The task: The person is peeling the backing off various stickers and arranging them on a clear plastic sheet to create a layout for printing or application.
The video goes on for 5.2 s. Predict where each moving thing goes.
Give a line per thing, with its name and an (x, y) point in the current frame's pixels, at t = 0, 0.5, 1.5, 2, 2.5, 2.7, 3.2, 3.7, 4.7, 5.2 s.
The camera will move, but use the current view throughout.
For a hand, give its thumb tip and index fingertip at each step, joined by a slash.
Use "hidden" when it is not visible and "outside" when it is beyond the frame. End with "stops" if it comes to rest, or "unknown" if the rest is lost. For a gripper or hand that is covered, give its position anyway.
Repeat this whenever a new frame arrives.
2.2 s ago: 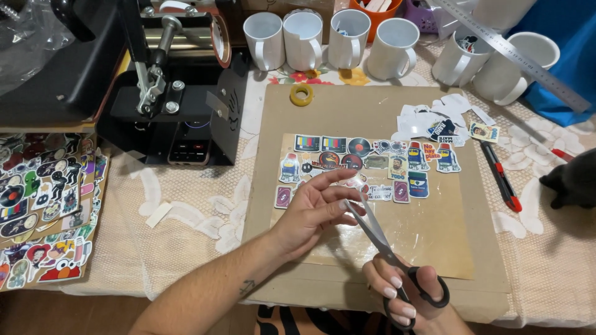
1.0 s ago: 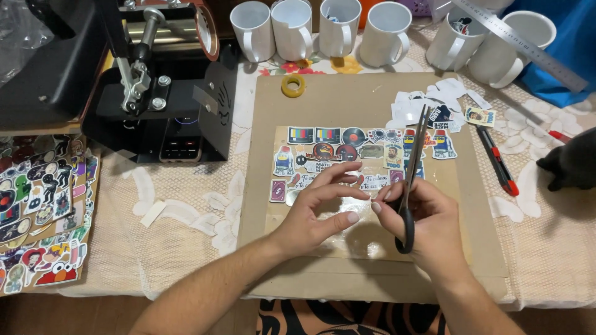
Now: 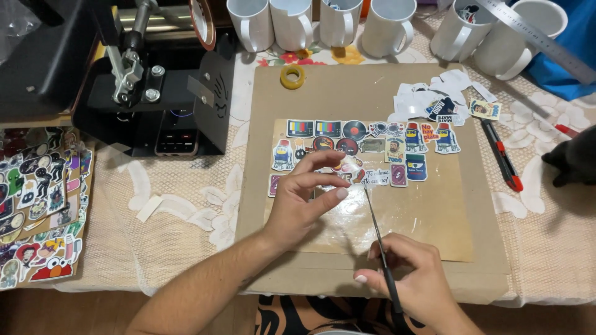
black-handled scissors: (383, 256) (379, 247) (386, 254) (380, 254) (394, 257) (386, 254) (383, 253) (385, 253) (397, 234) (396, 233)
left hand: (346, 191)/(347, 186) (345, 192)/(348, 185) (341, 198)/(345, 148) (347, 209)/(350, 159) (343, 196)/(354, 176) (342, 197)/(356, 183) (345, 202)/(360, 193) (343, 204)/(359, 194) (309, 172)/(333, 146) (313, 169)/(363, 170)
right hand: (354, 275)/(373, 265) (350, 267)/(372, 259) (435, 277)/(400, 290) (425, 276)/(393, 288) (367, 288)/(382, 274) (360, 283)/(376, 269) (355, 277)/(372, 264) (358, 276)/(375, 261) (396, 271)/(398, 232) (429, 248)/(401, 227)

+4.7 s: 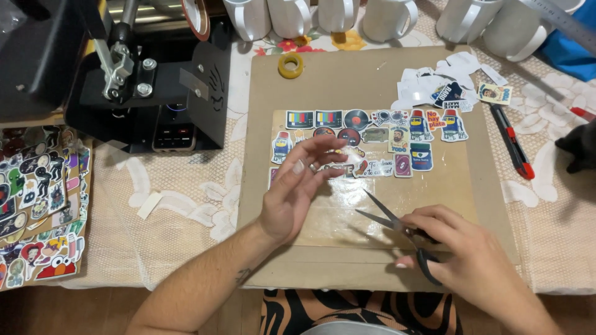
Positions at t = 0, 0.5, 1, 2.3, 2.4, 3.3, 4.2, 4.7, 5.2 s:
black-handled scissors: (400, 228) (400, 227) (396, 214) stops
MATE MATE MATE text sticker: (452, 104) (452, 104) (452, 104) (452, 104) (454, 103) (376, 187) (386, 192) (400, 214) (399, 213)
left hand: (305, 167)/(331, 139) (309, 165)/(362, 164) (326, 182)/(371, 177) (329, 160)/(338, 155) (327, 157)/(339, 155) (321, 179)/(356, 173) (319, 228)/(344, 145) (325, 278)/(361, 201) (337, 284)/(368, 205)
right hand: (400, 266)/(401, 226) (433, 241)/(405, 221) (400, 195)/(382, 184) (467, 112)/(474, 71) (468, 111)/(471, 75) (396, 202)/(389, 196) (393, 191)/(407, 180) (412, 218)/(443, 205) (430, 219)/(439, 208)

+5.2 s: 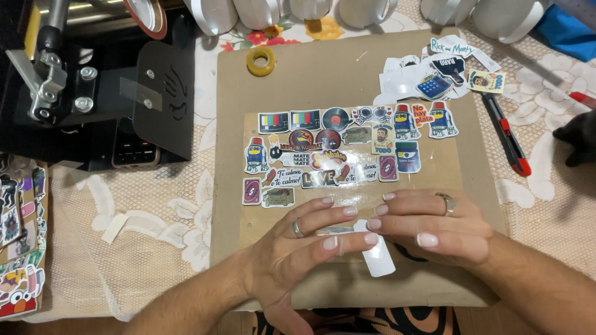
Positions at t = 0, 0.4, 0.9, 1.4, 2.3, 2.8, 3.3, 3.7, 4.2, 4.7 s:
MATE MATE MATE text sticker: (375, 251) (371, 241) (373, 237) (364, 188) (362, 151) (357, 147) (314, 193) (313, 194) (306, 196) (304, 198)
left hand: outside/(337, 245) outside/(343, 240) outside/(323, 217) (293, 294)/(308, 176) (283, 215)/(281, 135) (251, 175)/(267, 121) (224, 154)/(250, 124) (265, 226)/(269, 151) (294, 248)/(284, 155) (296, 251)/(275, 154)
right hand: (414, 247)/(423, 240) (385, 244)/(428, 258) (402, 249)/(413, 249) (375, 193)/(385, 152) (377, 149)/(384, 108) (372, 148)/(378, 108) (325, 193)/(323, 156) (321, 192)/(318, 158) (318, 194)/(318, 158) (317, 197)/(318, 148)

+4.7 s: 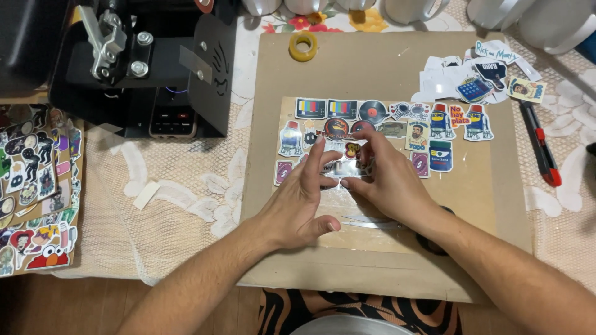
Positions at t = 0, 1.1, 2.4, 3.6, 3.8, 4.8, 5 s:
NADA PUEDE MALIR SAL sticker: hidden hidden (444, 61) (383, 206) (383, 219) (363, 236) (362, 237)
left hand: (339, 231)/(322, 137) (305, 155)/(307, 150) (284, 160)/(301, 165) (332, 194)/(337, 186) (343, 211)/(341, 200) (354, 264)/(364, 259) (355, 253)/(363, 248)
right hand: (349, 185)/(355, 137) (541, 97)/(542, 49) (456, 64)/(468, 28) (400, 228)/(395, 232) (394, 242)/(400, 245) (420, 260)/(413, 255) (417, 256)/(400, 244)

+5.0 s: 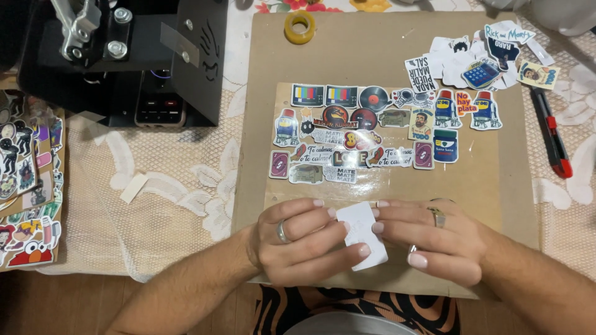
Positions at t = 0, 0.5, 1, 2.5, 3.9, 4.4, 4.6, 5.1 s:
NADA PUEDE MALIR SAL sticker: (362, 235) (363, 231) (360, 227) (357, 185) (473, 146) stops
left hand: (355, 253)/(364, 248) (352, 235)/(365, 233) (351, 228)/(362, 226) (339, 192)/(345, 176) (325, 187)/(330, 175) (326, 185)/(329, 172) (328, 185)/(331, 172) (320, 173)/(327, 166)
right hand: (421, 255)/(402, 242) (410, 248)/(383, 226) (405, 270)/(406, 272) (368, 187)/(373, 176) (483, 132)/(514, 115) (478, 138)/(511, 113) (469, 152)/(504, 110) (501, 118)/(541, 82)

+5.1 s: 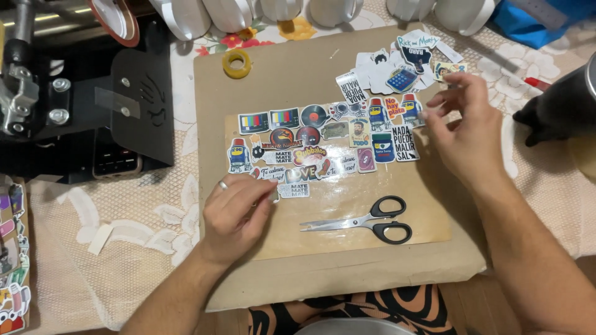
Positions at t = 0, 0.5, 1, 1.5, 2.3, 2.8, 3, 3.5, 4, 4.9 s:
NADA PUEDE MALIR SAL sticker: (351, 87) (347, 90) (302, 210) (299, 223) (300, 224) (297, 220) (297, 221) (298, 224) (300, 222) (258, 219)
left hand: (268, 191)/(272, 184) (240, 169)/(241, 164) (284, 211)/(281, 195) (282, 252)/(285, 251) (288, 249)/(288, 247) (285, 241)/(290, 231) (289, 240)/(289, 228) (282, 242)/(288, 233) (276, 252)/(281, 245) (252, 282)/(240, 263)
right hand: (422, 114)/(444, 80) (359, 96)/(321, 52) (339, 228)/(329, 227) (313, 223)/(311, 221) (307, 227)/(298, 228) (306, 224)/(295, 221) (308, 226)/(297, 220) (316, 214)/(300, 204) (313, 239)/(310, 242) (265, 213)/(259, 193)

